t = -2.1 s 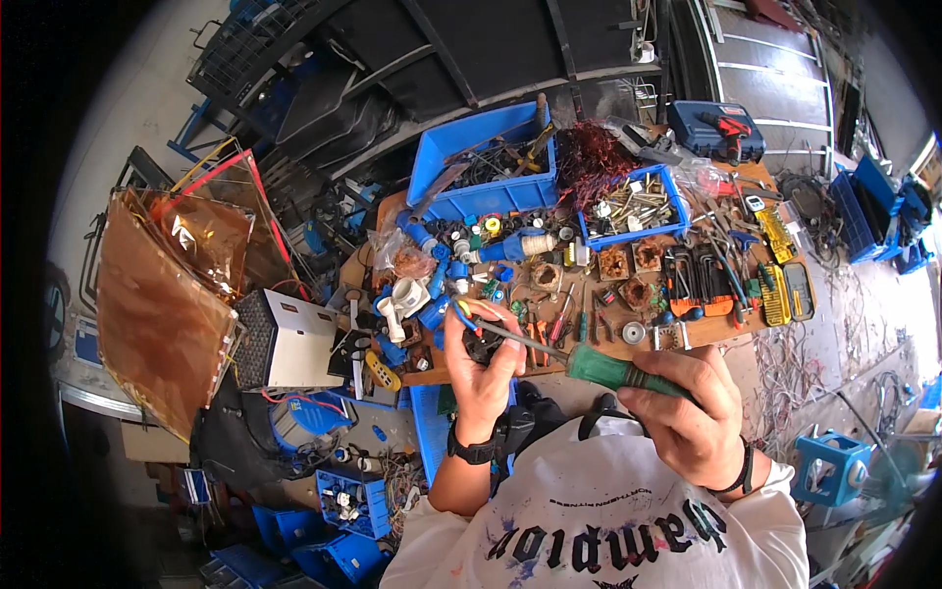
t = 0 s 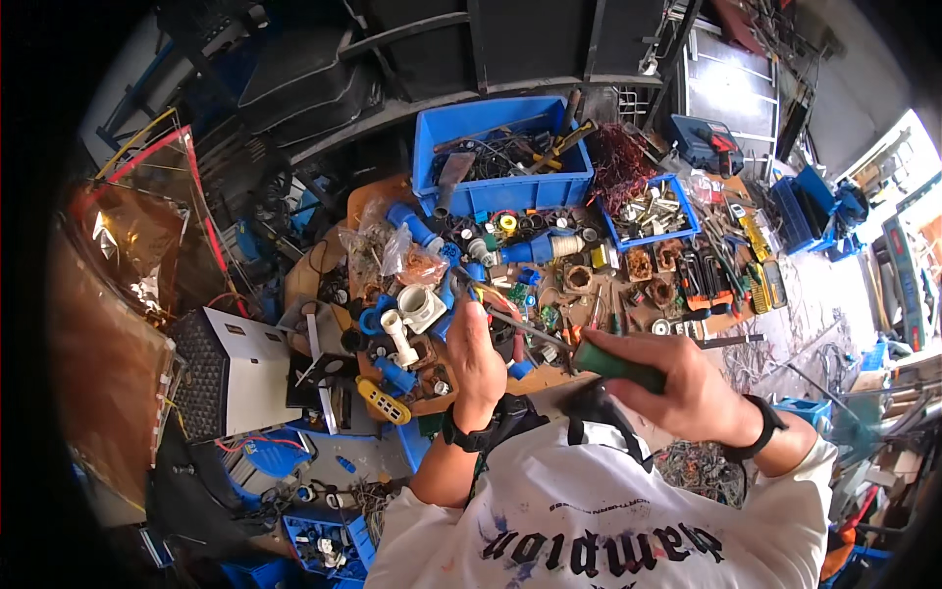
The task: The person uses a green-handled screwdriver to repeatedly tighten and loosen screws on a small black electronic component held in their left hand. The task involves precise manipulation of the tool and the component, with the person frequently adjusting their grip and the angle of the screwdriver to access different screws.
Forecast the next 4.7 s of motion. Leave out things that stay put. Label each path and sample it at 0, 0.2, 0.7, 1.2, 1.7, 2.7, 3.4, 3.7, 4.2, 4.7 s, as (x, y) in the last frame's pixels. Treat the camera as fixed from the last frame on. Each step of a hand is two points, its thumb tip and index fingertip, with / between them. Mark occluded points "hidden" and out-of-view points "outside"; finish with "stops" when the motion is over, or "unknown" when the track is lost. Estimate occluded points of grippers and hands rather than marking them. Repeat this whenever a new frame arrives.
green-handled screwdriver: (590, 356) (576, 354) (572, 360) (562, 361) (572, 359) (585, 346) (576, 349) stops
black electrical connector with cable: (493, 327) (485, 324) (475, 328) (473, 327) (479, 329) (493, 327) (482, 327) stops
left hand: (466, 300)/(502, 305) (459, 299)/(494, 302) (436, 303)/(480, 300) (437, 299)/(482, 298) (445, 303)/(485, 302) (458, 297)/(497, 300) (444, 296)/(484, 297) stops
right hand: (616, 387)/(593, 333) (618, 392)/(587, 337) (607, 380)/(573, 347) (600, 410)/(576, 335) (612, 397)/(582, 332) (630, 386)/(597, 341) (622, 388)/(585, 344) (624, 401)/(604, 341) (634, 395)/(609, 349) (626, 409)/(623, 363)

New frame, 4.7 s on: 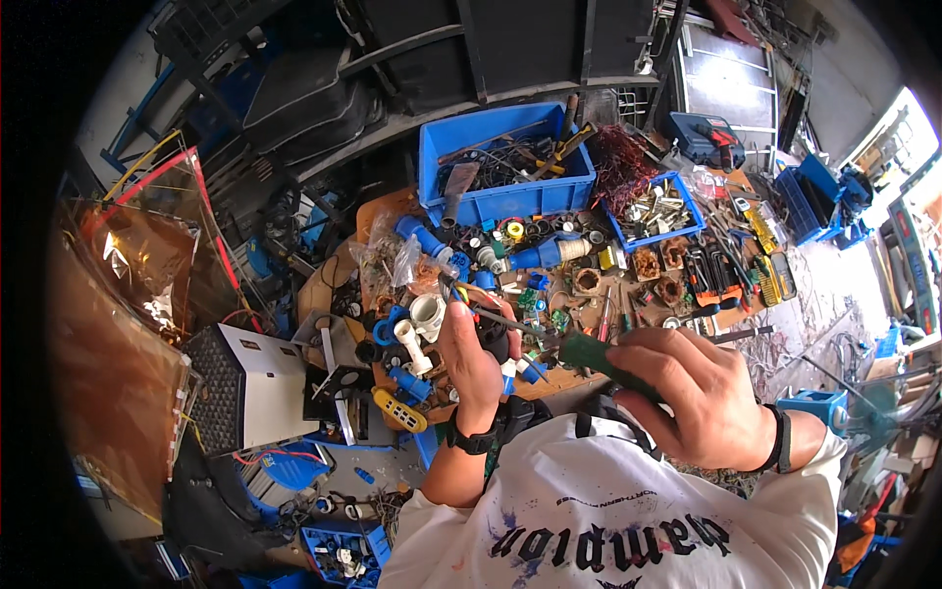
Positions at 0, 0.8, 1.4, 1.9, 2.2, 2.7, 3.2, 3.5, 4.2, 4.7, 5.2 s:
green-handled screwdriver: (577, 350) (567, 354) (569, 345) (570, 349) (570, 360) (568, 356) (572, 352) (574, 353) (583, 358) (586, 355) (602, 343)
left hand: (447, 304)/(492, 300) (436, 309)/(483, 304) (430, 311)/(478, 307) (430, 314)/(478, 308) (439, 314)/(486, 307) (435, 313)/(484, 306) (432, 311)/(481, 302) (431, 311)/(480, 300) (438, 313)/(484, 303) (436, 314)/(483, 303) (441, 307)/(489, 300)
right hand: (630, 402)/(623, 356) (622, 432)/(632, 377) (632, 394)/(643, 344) (630, 403)/(648, 334) (624, 410)/(648, 361) (635, 402)/(639, 366) (631, 394)/(637, 358) (614, 409)/(634, 338) (633, 395)/(623, 344) (635, 394)/(622, 349) (635, 387)/(640, 340)

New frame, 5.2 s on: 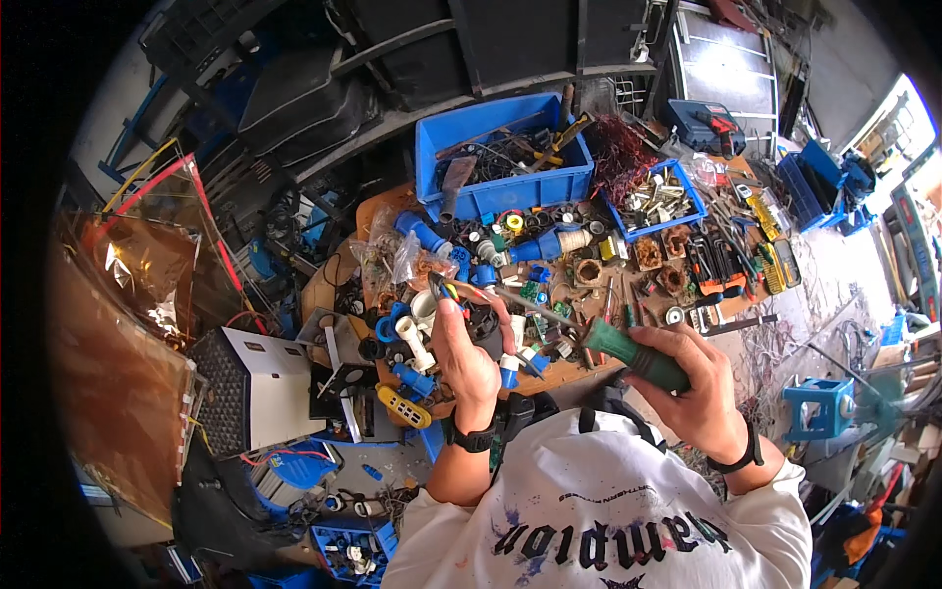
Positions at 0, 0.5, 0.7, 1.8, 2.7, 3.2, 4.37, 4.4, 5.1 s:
green-handled screwdriver: (599, 336) (658, 284) (669, 279) (753, 319) (762, 307) (773, 306) (778, 304) (779, 304) (771, 299)
black electrical connector with cable: (481, 327) (472, 318) (481, 312) (683, 275) (711, 273) (718, 280) (722, 274) stops
left hand: (434, 303)/(483, 294) (431, 293)/(466, 287) (440, 286)/(473, 282) (639, 246)/(682, 246) (699, 248)/(700, 254) (707, 261)/(706, 261) (726, 268)/(705, 254) (725, 268)/(705, 255) (718, 256)/(703, 254)
right hand: (634, 380)/(637, 332) (668, 313)/(677, 291) (679, 305)/(680, 296) (775, 343)/(760, 310) (789, 333)/(776, 300) (804, 336)/(787, 300) (808, 292)/(786, 329) (808, 292)/(787, 329) (803, 327)/(777, 303)

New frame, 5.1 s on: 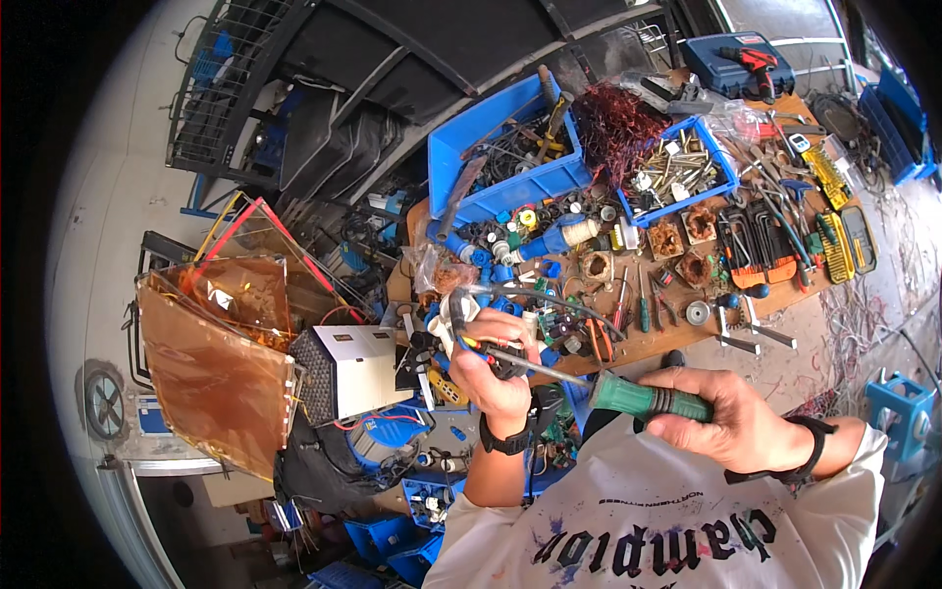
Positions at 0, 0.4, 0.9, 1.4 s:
right hand: (650, 444)/(638, 392) (656, 433)/(657, 366) (651, 437)/(666, 376) (670, 437)/(672, 399)

